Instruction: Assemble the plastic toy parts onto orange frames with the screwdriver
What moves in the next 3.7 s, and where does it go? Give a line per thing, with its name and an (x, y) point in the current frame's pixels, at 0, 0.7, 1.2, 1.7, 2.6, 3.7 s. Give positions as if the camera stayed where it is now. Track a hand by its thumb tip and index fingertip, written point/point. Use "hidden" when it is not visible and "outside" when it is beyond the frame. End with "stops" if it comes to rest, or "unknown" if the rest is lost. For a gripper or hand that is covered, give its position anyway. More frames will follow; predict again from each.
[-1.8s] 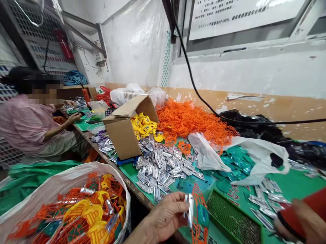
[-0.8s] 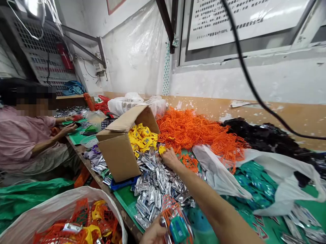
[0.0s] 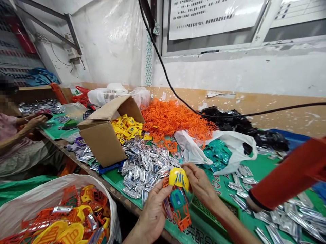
orange toy car frame with teal roof and silver sides: (178, 202) (180, 207) (196, 196) (190, 197) (188, 198) (197, 219)
yellow plastic toy car hood: (179, 179) (181, 189) (213, 206) (216, 207) (213, 209) (200, 208)
left hand: (175, 185)/(174, 178) (187, 198)/(183, 178) (193, 211)/(210, 195) (203, 222)/(218, 201) (203, 223)/(211, 205) (200, 224)/(212, 229)
right hand: (182, 166)/(180, 173) (174, 194)/(174, 185) (219, 228)/(210, 186) (211, 233)/(211, 190) (206, 234)/(210, 193) (198, 212)/(197, 187)

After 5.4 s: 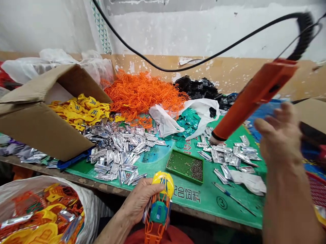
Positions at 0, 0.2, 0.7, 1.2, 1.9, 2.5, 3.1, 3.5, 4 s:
orange toy car frame with teal roof and silver sides: (157, 214) (159, 213) (164, 198) (164, 197) (168, 202) (170, 207) (170, 208) stops
yellow plastic toy car hood: (163, 183) (164, 183) (167, 175) (167, 174) (171, 176) (173, 179) stops
orange corded electric screwdriver: (252, 100) (232, 107) (233, 133) (234, 141) (240, 139) (239, 141) (234, 143) (236, 146) (240, 152)
left hand: (168, 186)/(169, 191) (168, 185)/(168, 188) (171, 176)/(171, 183) (170, 176)/(171, 182) (175, 177)/(175, 183) (179, 182)/(178, 185) stops
right hand: (253, 114)/(266, 96) (232, 105)/(228, 99) (201, 143)/(205, 142) (200, 149)/(204, 151) (204, 146)/(210, 145) (202, 146)/(213, 128) (192, 152)/(203, 132) (193, 155)/(195, 149) (192, 160)/(195, 148)

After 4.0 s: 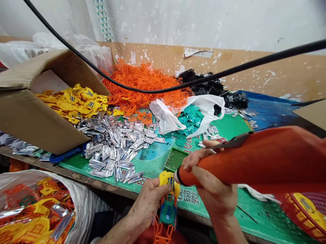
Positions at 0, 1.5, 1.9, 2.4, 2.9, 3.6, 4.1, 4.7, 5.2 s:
orange toy car frame with teal roof and silver sides: (167, 214) (163, 194) (164, 193) (164, 196) (166, 201) (165, 203) (167, 204) (168, 204) (165, 194)
yellow plastic toy car hood: (169, 182) (166, 172) (166, 172) (166, 171) (168, 174) (166, 175) (166, 176) (167, 175) (165, 171)
orange corded electric screwdriver: (255, 159) (241, 143) (244, 147) (245, 142) (253, 150) (250, 154) (249, 160) (256, 161) (248, 142)
left hand: (178, 187)/(177, 190) (169, 175)/(169, 183) (169, 174)/(168, 182) (170, 173)/(170, 180) (172, 175)/(173, 179) (171, 175)/(171, 178) (171, 177)/(171, 181) (172, 176)/(171, 182) (169, 173)/(169, 181)
right hand: (194, 163)/(199, 150) (197, 152)/(199, 151) (194, 155)/(199, 148) (201, 151)/(204, 148) (226, 156)/(227, 132) (208, 164)/(213, 135) (199, 167)/(208, 142) (211, 167)/(220, 139) (210, 153)/(217, 133)

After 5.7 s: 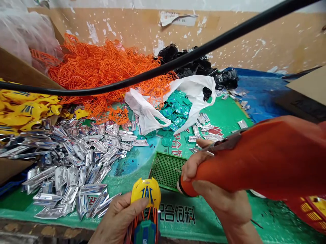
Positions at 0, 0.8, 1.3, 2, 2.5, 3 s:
orange toy car frame with teal roof and silver sides: (145, 230) (149, 239) outside outside outside outside
yellow plastic toy car hood: (146, 192) (144, 194) (151, 204) (150, 211) (153, 214) (153, 222)
orange corded electric screwdriver: (280, 161) (289, 163) hidden hidden hidden hidden
left hand: (150, 199)/(152, 206) (143, 200)/(151, 204) (145, 205)/(155, 203) (146, 212)/(156, 212) (149, 216)/(157, 222) (147, 224)/(153, 234)

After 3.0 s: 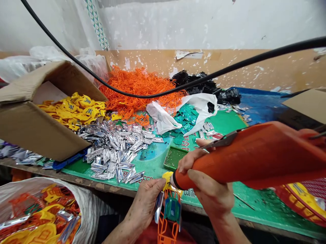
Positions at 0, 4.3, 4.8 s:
orange corded electric screwdriver: (250, 158) (277, 110) (277, 110)

